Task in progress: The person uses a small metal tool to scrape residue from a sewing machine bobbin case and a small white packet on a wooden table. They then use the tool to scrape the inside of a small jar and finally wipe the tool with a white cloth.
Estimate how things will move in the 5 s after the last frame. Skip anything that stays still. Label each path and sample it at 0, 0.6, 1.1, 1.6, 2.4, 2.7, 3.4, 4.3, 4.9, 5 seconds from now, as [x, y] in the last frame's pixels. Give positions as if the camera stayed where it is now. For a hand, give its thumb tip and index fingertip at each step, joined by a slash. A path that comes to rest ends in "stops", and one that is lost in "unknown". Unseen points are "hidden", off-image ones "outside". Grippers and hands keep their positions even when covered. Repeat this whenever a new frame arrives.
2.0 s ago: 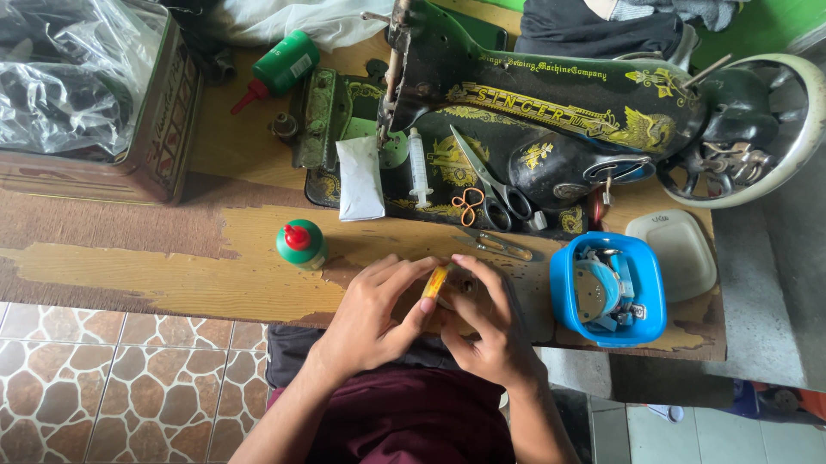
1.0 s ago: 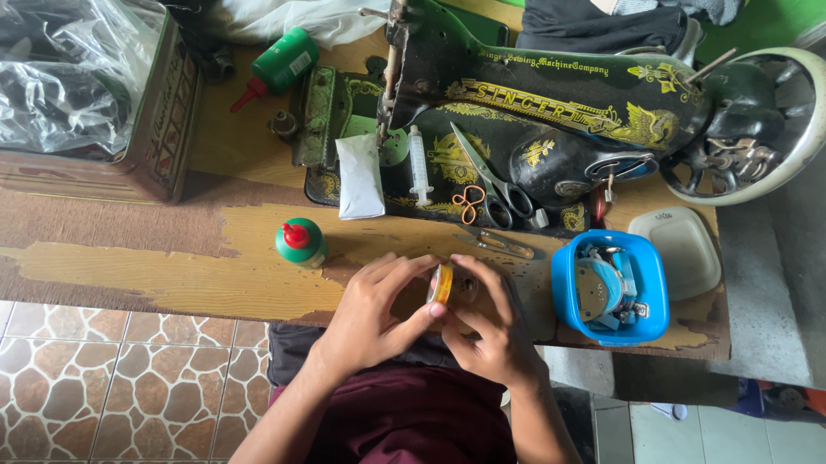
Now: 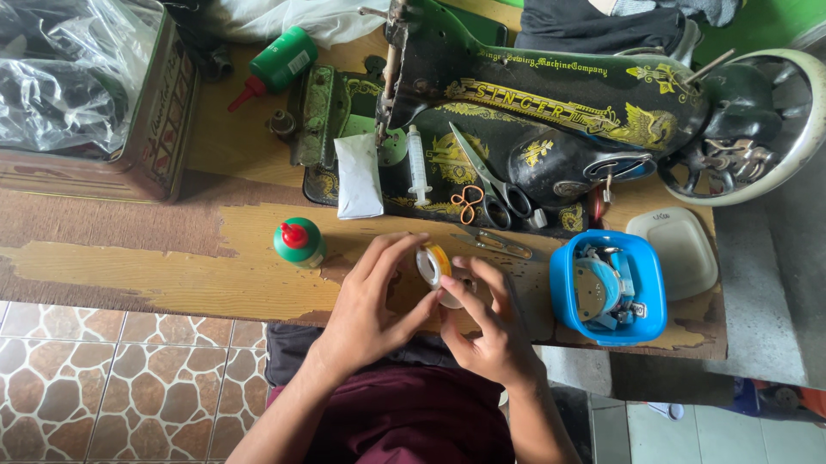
small roll of yellowish clear tape: [434, 264] [440, 271] [443, 277] [449, 287] [438, 282] [440, 286] [438, 281] [441, 293] stops
left hand: [436, 298]/[422, 234] [440, 302]/[422, 251] [443, 308]/[426, 256] [449, 321]/[430, 265] [444, 312]/[426, 252] [445, 315]/[430, 262] [439, 304]/[436, 256] [455, 329]/[447, 254] [448, 330]/[445, 268] [444, 325]/[445, 268]
right hand: [447, 313]/[445, 280] [459, 306]/[503, 283] [453, 309]/[470, 280] [450, 311]/[487, 292] [453, 318]/[457, 294] [451, 313]/[471, 284] [450, 314]/[444, 293] [438, 317]/[448, 285] [458, 320]/[451, 298] [454, 318]/[449, 293]

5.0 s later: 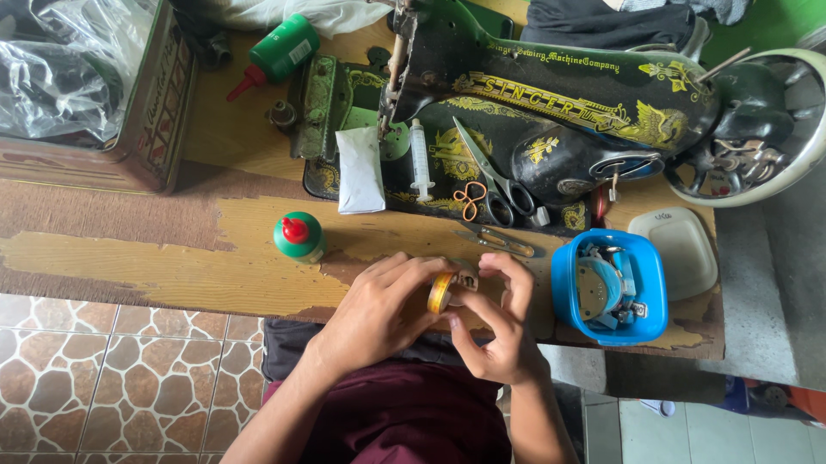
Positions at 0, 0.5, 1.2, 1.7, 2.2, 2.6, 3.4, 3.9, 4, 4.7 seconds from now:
left hand: [446, 323]/[448, 266] [444, 321]/[446, 270] [452, 318]/[442, 252] [455, 322]/[446, 248] [454, 313]/[438, 242] [450, 322]/[437, 256] [451, 312]/[430, 250] [452, 323]/[432, 255] [451, 320]/[439, 257] [448, 310]/[443, 247]
right hand: [455, 316]/[451, 291] [452, 323]/[448, 291] [460, 322]/[450, 285] [457, 321]/[451, 287] [454, 316]/[453, 285] [470, 311]/[545, 264] [457, 309]/[462, 295] [449, 308]/[471, 271] [455, 312]/[476, 269] [467, 299]/[476, 263]

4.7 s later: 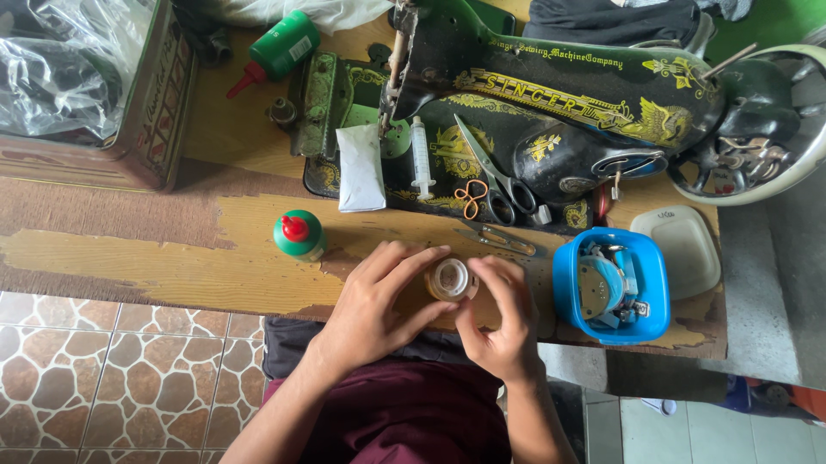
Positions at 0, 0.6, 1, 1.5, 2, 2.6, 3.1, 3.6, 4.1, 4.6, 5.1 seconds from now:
left hand: [448, 309]/[443, 246] [444, 304]/[424, 239] [443, 308]/[432, 265] [444, 305]/[424, 285] [438, 297]/[431, 267] [446, 311]/[434, 273] [442, 303]/[435, 269] [443, 304]/[433, 268] [436, 293]/[427, 264] [435, 288]/[415, 283] [429, 284]/[426, 261]
right hand: [467, 298]/[476, 263] [456, 308]/[456, 286] [456, 303]/[486, 264] [460, 294]/[475, 263] [451, 305]/[468, 283] [449, 308]/[463, 284] [450, 309]/[463, 282] [447, 309]/[463, 284] [447, 311]/[465, 288] [467, 307]/[468, 283] [461, 302]/[465, 281]

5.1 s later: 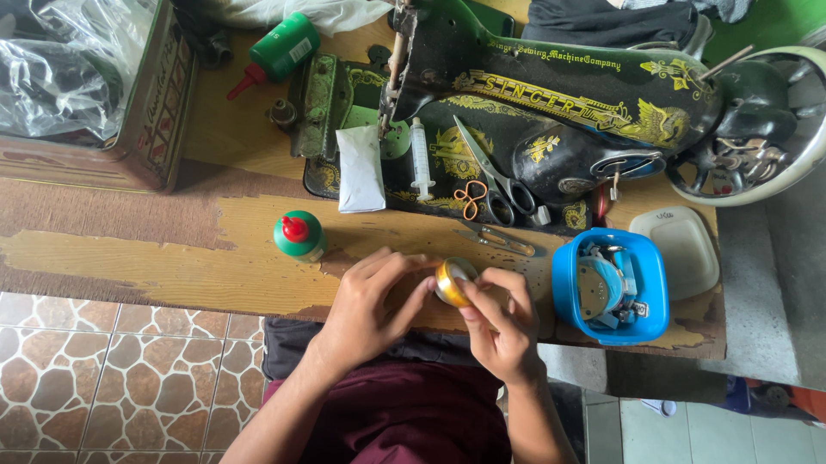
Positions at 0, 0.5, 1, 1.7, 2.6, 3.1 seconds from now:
left hand: [429, 284]/[426, 261] [450, 324]/[454, 258] [453, 331]/[454, 267] [439, 301]/[436, 246] [442, 309]/[448, 239] [441, 307]/[432, 245]
right hand: [462, 303]/[465, 281] [453, 302]/[455, 297] [467, 309]/[463, 306] [476, 301]/[497, 278] [479, 308]/[470, 306] [467, 318]/[474, 295]

